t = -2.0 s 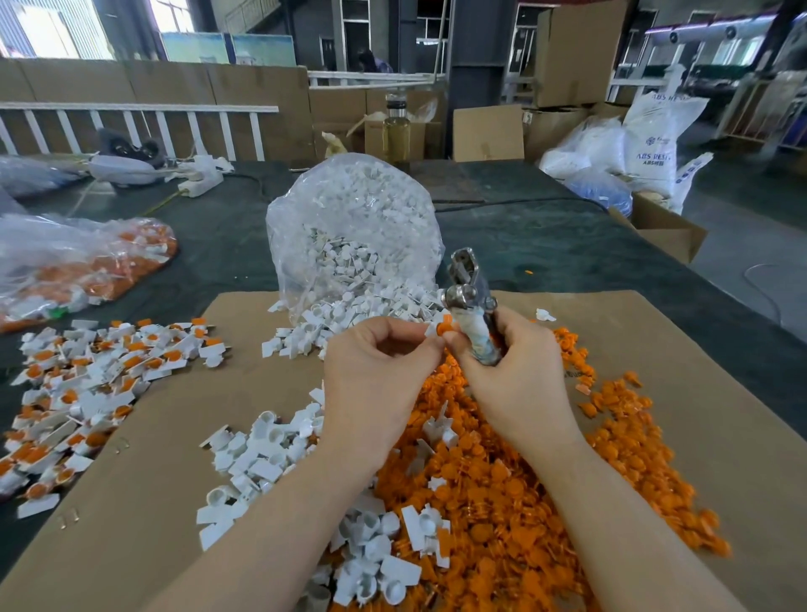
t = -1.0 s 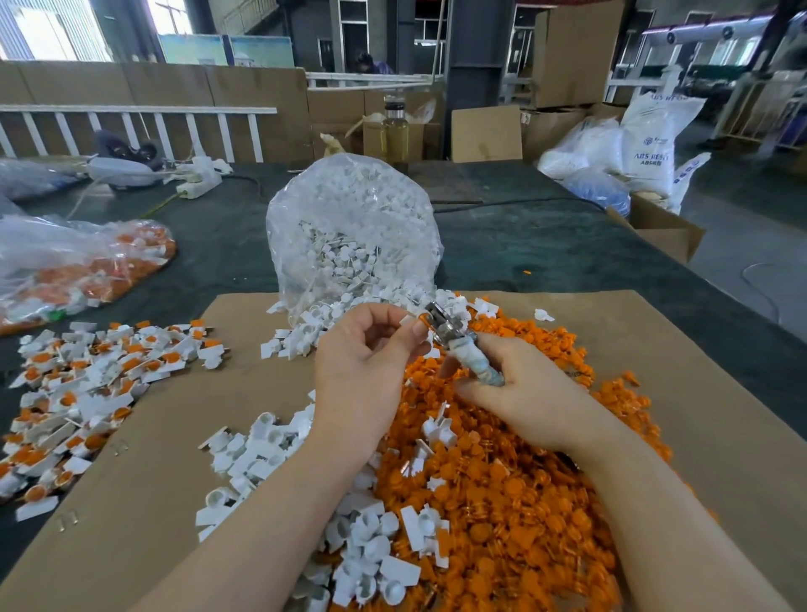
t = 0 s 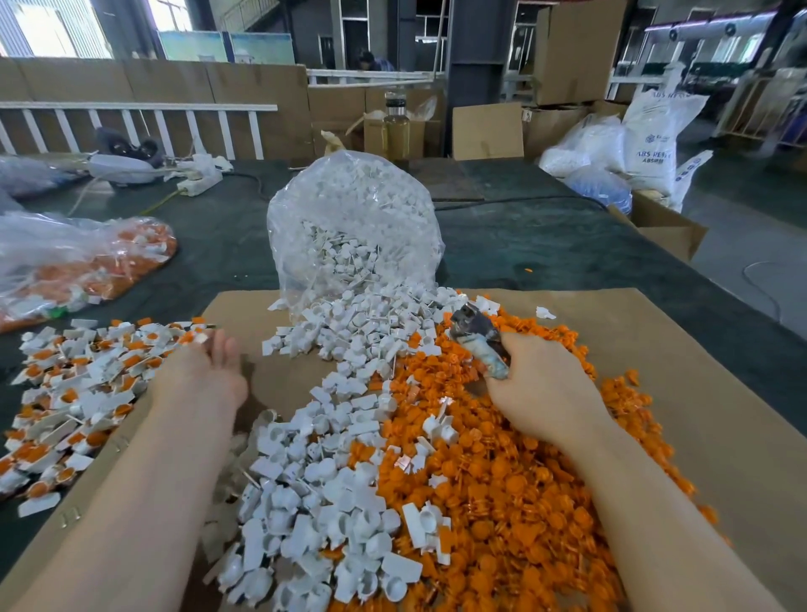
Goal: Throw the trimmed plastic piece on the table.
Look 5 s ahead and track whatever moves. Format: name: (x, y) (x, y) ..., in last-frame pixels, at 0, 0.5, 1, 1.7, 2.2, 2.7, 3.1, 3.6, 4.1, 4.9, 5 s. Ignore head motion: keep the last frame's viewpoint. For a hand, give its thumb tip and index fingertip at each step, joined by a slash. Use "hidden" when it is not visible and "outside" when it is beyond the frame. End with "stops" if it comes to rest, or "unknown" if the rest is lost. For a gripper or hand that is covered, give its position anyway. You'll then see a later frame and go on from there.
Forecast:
metal pliers with taped red handle: (479, 343) (461, 369) (463, 352) (460, 326) (476, 316) (484, 307) (484, 307) (470, 312) (468, 336) (460, 341) (466, 337)
white and orange plastic piece: hidden hidden (388, 368) (412, 343) (418, 343) (422, 332) (431, 324) (437, 325) (419, 316) (415, 312) (376, 309)
left hand: (216, 334)/(224, 329) (385, 362)/(375, 357) (394, 372)/(388, 371) (433, 346)/(434, 338) (439, 343)/(440, 324) (424, 330)/(423, 333) (439, 335)/(439, 335) (447, 332)/(434, 338) (417, 316)/(415, 317) (412, 315)/(412, 317) (369, 312)/(370, 311)
right hand: (482, 364)/(499, 371) (463, 389)/(471, 378) (460, 378)/(477, 367) (430, 358)/(445, 347) (447, 345)/(454, 334) (448, 331)/(452, 321) (447, 323)/(459, 316) (446, 333)/(462, 340) (460, 360)/(466, 363) (459, 365)/(457, 371) (461, 353)/(471, 366)

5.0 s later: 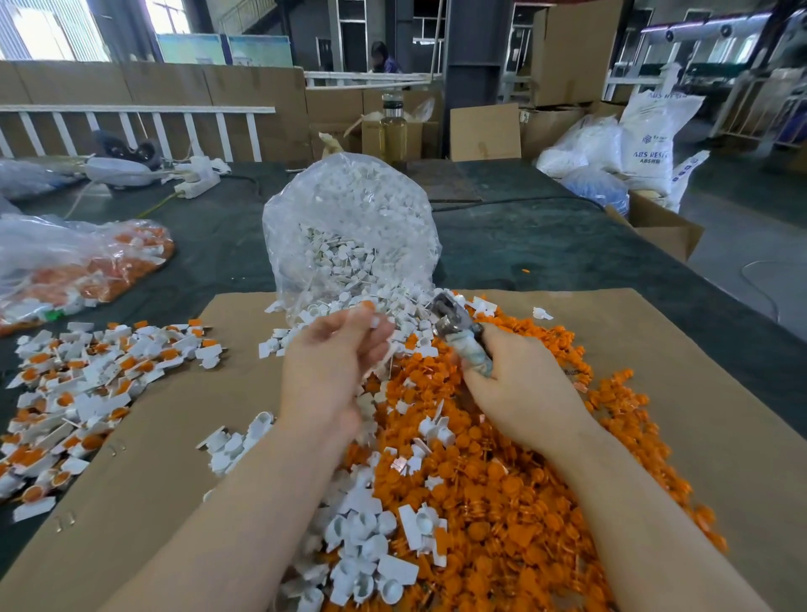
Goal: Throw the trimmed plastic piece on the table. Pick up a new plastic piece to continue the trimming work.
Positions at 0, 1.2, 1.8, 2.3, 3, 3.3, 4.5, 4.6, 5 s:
metal pliers with taped red handle: (463, 338) (464, 366) (484, 323) (477, 310) (471, 311) (465, 313) (459, 344) (459, 344) (496, 326)
white and orange plastic piece: (371, 312) (248, 353) stops
white and orange plastic piece: hidden hidden (389, 316) (427, 330) (436, 328) (428, 332) (410, 312) (411, 312) (235, 332)
left hand: (365, 314)/(367, 313) (348, 375)/(338, 379) (405, 316)/(401, 309) (432, 333)/(427, 327) (437, 333)/(441, 329) (431, 324)/(425, 329) (416, 316)/(414, 312) (417, 317)/(413, 311) (239, 329)/(253, 324)
right hand: (458, 355)/(468, 368) (464, 381)/(478, 375) (468, 349)/(469, 344) (448, 334)/(456, 314) (442, 335)/(455, 309) (447, 336)/(449, 323) (454, 361)/(447, 371) (455, 360)/(451, 368) (490, 339)/(499, 351)

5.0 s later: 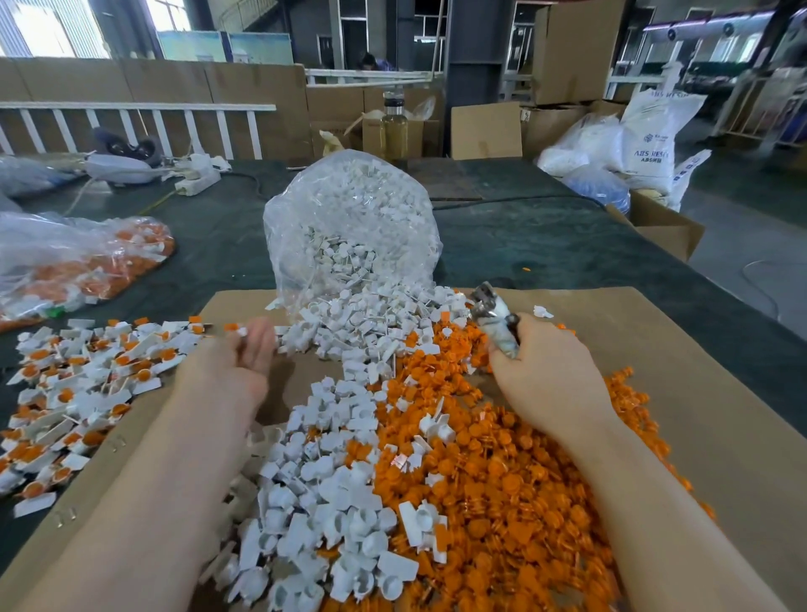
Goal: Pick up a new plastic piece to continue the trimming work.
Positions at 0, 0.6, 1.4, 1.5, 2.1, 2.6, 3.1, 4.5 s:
metal pliers with taped red handle: (497, 324) (468, 359) (471, 350) (472, 349) (465, 364) (475, 339) (502, 304) (481, 313)
white and orange plastic piece: hidden hidden hidden hidden (306, 355) (319, 323) (426, 325) (439, 323)
left hand: (240, 327)/(254, 322) (212, 312)/(225, 306) (320, 357)/(301, 345) (318, 354)/(296, 329) (303, 355)/(308, 340) (328, 321)/(319, 333) (440, 336)/(430, 338) (443, 331)/(436, 335)
right hand: (492, 337)/(500, 349) (468, 372)/(481, 373) (462, 365)/(484, 363) (455, 360)/(484, 359) (460, 383)/(472, 372) (465, 352)/(480, 359) (460, 314)/(469, 318) (448, 325)/(458, 325)

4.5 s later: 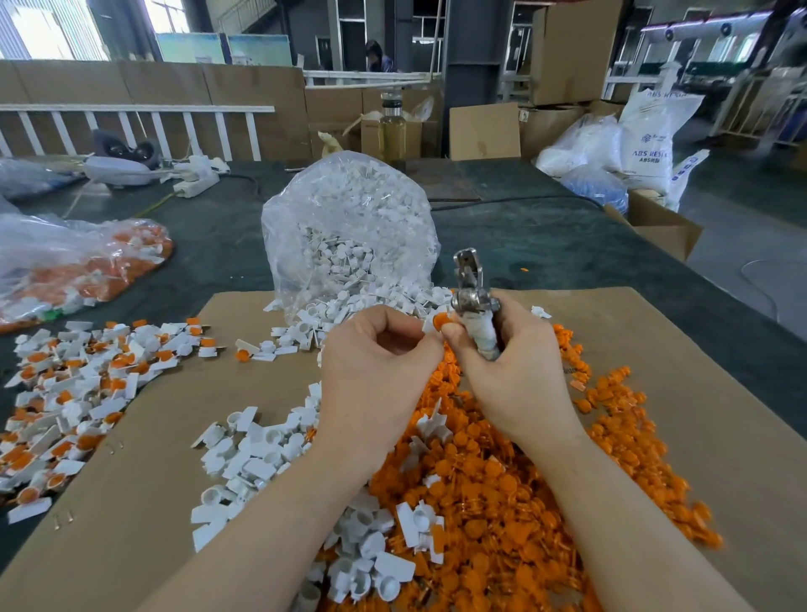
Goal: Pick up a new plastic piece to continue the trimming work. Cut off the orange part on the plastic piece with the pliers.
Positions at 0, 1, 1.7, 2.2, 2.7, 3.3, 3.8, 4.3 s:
metal pliers with taped red handle: (477, 313) (473, 344) (468, 344) (489, 337) (468, 365) (464, 361) (482, 322) (488, 312)
white and orange plastic piece: (435, 323) (429, 324) (427, 322) (196, 335) hidden hidden hidden hidden
white and orange plastic piece: hidden hidden hidden hidden hidden (329, 353) (363, 316) (413, 327)
left hand: (438, 331)/(432, 335) (431, 319)/(431, 330) (425, 319)/(427, 329) (188, 341)/(204, 332) (218, 311)/(228, 309) (314, 357)/(332, 343) (373, 320)/(368, 300) (420, 334)/(411, 316)
right hand: (444, 324)/(454, 324) (448, 371)/(451, 368) (463, 366)/(449, 373) (480, 348)/(495, 358) (461, 382)/(479, 381) (457, 380)/(469, 370) (457, 346)/(459, 336) (450, 329)/(454, 312)

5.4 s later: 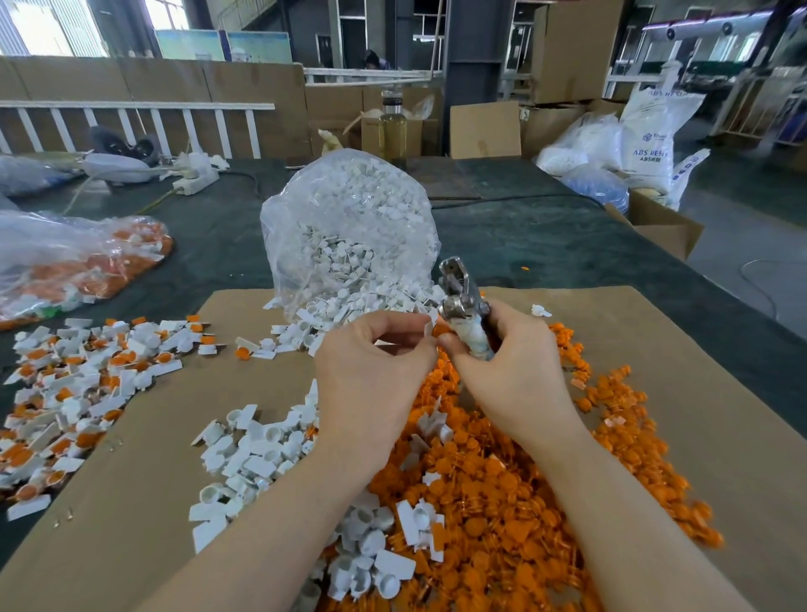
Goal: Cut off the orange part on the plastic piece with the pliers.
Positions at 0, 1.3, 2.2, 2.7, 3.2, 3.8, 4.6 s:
metal pliers with taped red handle: (467, 318) (476, 316) (464, 343) (465, 347) (471, 342) (459, 353) (461, 314)
white and orange plastic piece: (432, 328) (432, 320) (419, 318) (419, 322) (297, 306) hidden hidden
left hand: (435, 328)/(435, 320) (440, 319)/(427, 317) (426, 322)/(423, 312) (425, 327)/(422, 318) (311, 304)/(311, 307) (262, 265)/(288, 295) (365, 311)/(365, 331)
right hand: (440, 334)/(445, 323) (442, 323)/(453, 336) (439, 368)/(451, 370) (447, 363)/(447, 375) (449, 358)/(469, 362) (444, 364)/(465, 368) (478, 346)/(478, 345)

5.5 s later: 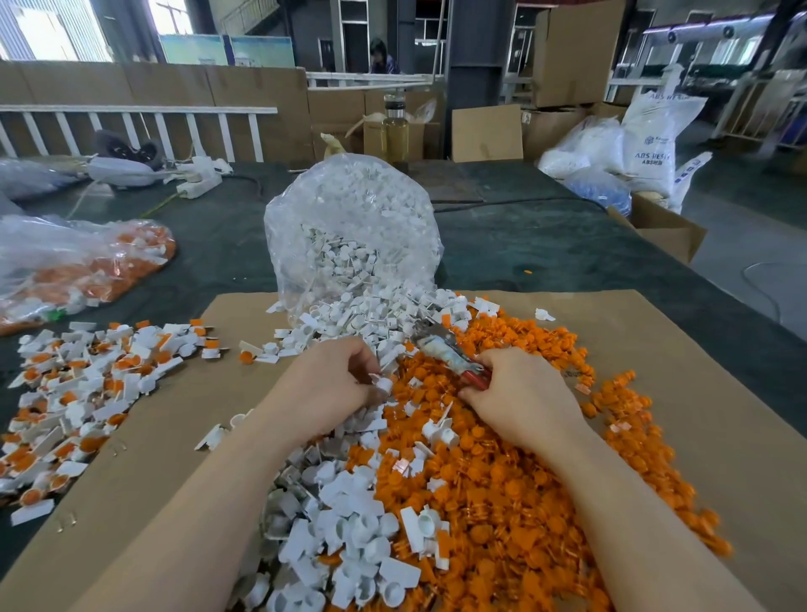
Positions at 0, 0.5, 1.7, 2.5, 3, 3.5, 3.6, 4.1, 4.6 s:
metal pliers with taped red handle: (446, 355) (456, 329) (449, 293) (445, 294) (454, 290) (452, 286) (456, 285) (444, 289) (441, 332)
white and orange plastic piece: (381, 384) (374, 377) (427, 339) (428, 336) (414, 325) (428, 326) (429, 326) (425, 327) (390, 307)
left hand: (383, 392)/(377, 374) (364, 381)/(378, 379) (430, 338)/(430, 344) (424, 327)/(418, 334) (411, 318)/(409, 324) (424, 318)/(421, 325) (426, 318)/(423, 325) (419, 320)/(418, 325) (390, 304)/(394, 311)
right hand: (453, 381)/(463, 366) (455, 362)/(471, 373) (451, 346)/(479, 366) (441, 338)/(453, 360) (438, 335)/(445, 348) (434, 330)/(441, 334) (436, 329)/(443, 337) (434, 332)/(441, 331) (435, 386)/(443, 379)

